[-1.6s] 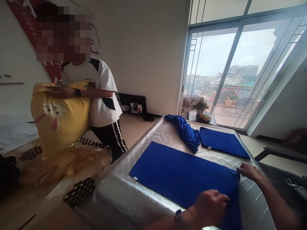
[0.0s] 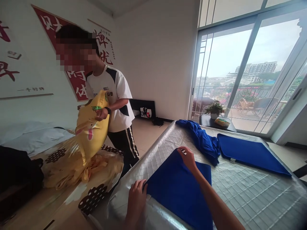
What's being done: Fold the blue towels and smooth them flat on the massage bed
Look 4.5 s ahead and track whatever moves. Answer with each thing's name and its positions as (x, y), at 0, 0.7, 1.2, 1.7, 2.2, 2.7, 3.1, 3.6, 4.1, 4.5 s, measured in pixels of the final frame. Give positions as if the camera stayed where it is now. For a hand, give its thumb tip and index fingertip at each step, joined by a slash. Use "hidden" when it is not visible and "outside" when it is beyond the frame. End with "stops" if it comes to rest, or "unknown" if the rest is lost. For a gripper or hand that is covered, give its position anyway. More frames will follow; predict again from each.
blue towel: (181, 187) (243, 215) outside outside (213, 206) (216, 211) (227, 213) outside (236, 177) (217, 195)
left hand: (146, 183)/(147, 182) (166, 158)/(166, 154) (204, 172)/(200, 167) outside/(277, 229) (170, 198)/(172, 198) (171, 202)/(174, 195) (173, 192)/(174, 190) (179, 167)/(178, 164) (181, 156)/(179, 153) (177, 192)/(176, 193)
right hand: (178, 150)/(177, 150) (287, 177)/(280, 169) unknown

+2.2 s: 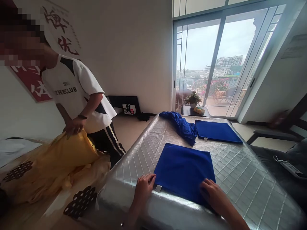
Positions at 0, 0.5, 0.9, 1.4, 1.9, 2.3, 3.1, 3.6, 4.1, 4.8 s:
blue towel: (185, 171) (186, 172) (189, 169) (201, 189) (196, 145) (188, 163) (186, 168) stops
left hand: (155, 177)/(158, 177) (155, 179)/(158, 174) (155, 169)/(156, 168) (156, 147)/(156, 146) (159, 139)/(158, 138) (161, 171)/(161, 172) (157, 176)/(159, 176) (187, 174)/(188, 169) (180, 178)/(176, 165) (174, 184)/(169, 166)
right hand: (200, 188)/(199, 192) (218, 210)/(216, 212) (232, 203)/(230, 199) unknown

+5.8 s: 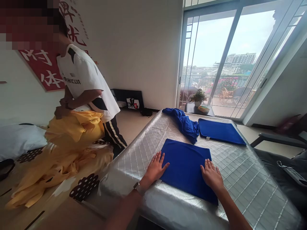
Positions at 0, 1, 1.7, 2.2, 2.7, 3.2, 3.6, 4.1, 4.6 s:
left hand: (169, 164)/(164, 153) (196, 153)/(192, 146) (171, 145)/(167, 140) (193, 151)/(189, 145) (174, 142)/(170, 138) (202, 156)/(198, 149) (174, 147)/(169, 141) (193, 152)/(188, 144) (187, 159)/(183, 151)
right hand: (202, 166)/(206, 160) (202, 154)/(205, 149) (201, 154)/(204, 149) (201, 154)/(204, 149) (201, 154)/(204, 149) (203, 155)/(205, 149) (203, 154)/(206, 149) (201, 162)/(205, 156) (202, 162)/(205, 156)

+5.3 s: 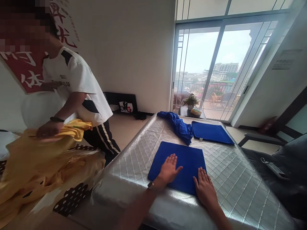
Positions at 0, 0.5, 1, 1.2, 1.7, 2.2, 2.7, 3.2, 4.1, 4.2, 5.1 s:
left hand: (182, 166)/(177, 157) (174, 177)/(171, 165) (169, 182)/(163, 164) (172, 177)/(166, 163) (195, 185)/(194, 171) (166, 180)/(156, 164) (170, 178)/(161, 163) (189, 168)/(185, 157) (168, 165)/(162, 154) (172, 162)/(166, 153) (169, 148)/(164, 143)
right hand: (195, 180)/(198, 170) (195, 180)/(197, 171) (196, 184)/(196, 175) (197, 187)/(198, 177) (196, 188)/(198, 178) (197, 188)/(200, 177) (195, 171)/(200, 163) (196, 172)/(199, 163) (195, 153)/(197, 149) stops

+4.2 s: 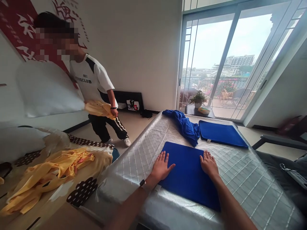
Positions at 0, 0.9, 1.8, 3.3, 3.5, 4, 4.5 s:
left hand: (177, 164)/(171, 153) (174, 148)/(169, 142) (202, 164)/(198, 155) (175, 175)/(171, 161) (168, 177)/(163, 161) (170, 180)/(163, 159) (204, 172)/(200, 161)
right hand: (202, 156)/(205, 151) (203, 156)/(205, 151) (202, 165)/(204, 158) (202, 186)/(206, 175) (202, 187)/(206, 176) (199, 169)/(205, 162) (203, 172)/(205, 163)

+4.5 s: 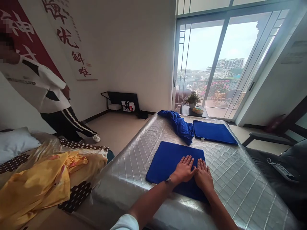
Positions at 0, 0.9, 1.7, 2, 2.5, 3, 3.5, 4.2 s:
left hand: (197, 168)/(194, 159) (165, 160)/(161, 151) (198, 163)/(198, 159) (200, 159)/(199, 157) (201, 168)/(199, 164) (192, 179)/(191, 165) (195, 171)/(193, 160) (167, 164)/(162, 154)
right hand: (196, 169)/(198, 161) (196, 155)/(199, 150) (168, 172)/(172, 171) (168, 176)/(172, 173) (171, 179)/(173, 177) (194, 168)/(196, 160) (195, 169)/(196, 162) (196, 182)/(199, 172)

